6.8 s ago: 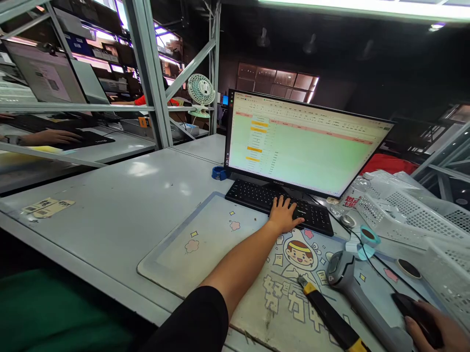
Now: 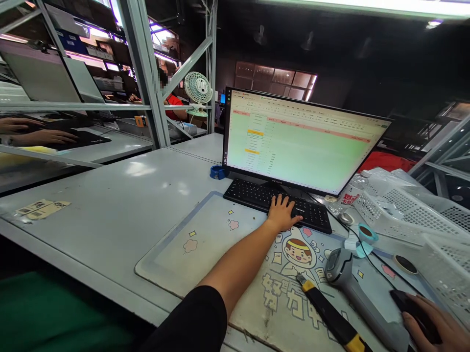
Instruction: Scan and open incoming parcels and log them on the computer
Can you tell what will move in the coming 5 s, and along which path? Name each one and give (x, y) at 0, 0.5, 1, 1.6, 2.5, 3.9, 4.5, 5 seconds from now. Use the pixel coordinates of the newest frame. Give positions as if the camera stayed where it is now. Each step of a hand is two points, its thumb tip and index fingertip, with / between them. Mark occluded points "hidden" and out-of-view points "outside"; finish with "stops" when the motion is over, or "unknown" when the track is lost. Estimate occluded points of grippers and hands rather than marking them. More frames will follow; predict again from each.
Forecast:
black computer mouse: hidden (408, 305) (416, 312) (415, 310) (420, 315) (414, 309) stops

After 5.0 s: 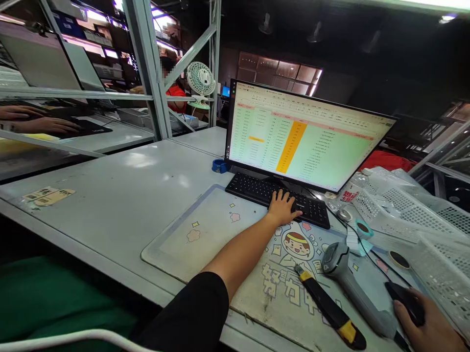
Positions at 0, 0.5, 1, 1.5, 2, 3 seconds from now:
right hand: (396, 297)/(406, 293) (396, 298)/(404, 291) (393, 298)/(399, 287) (395, 298)/(398, 286) (393, 298)/(395, 283) unknown

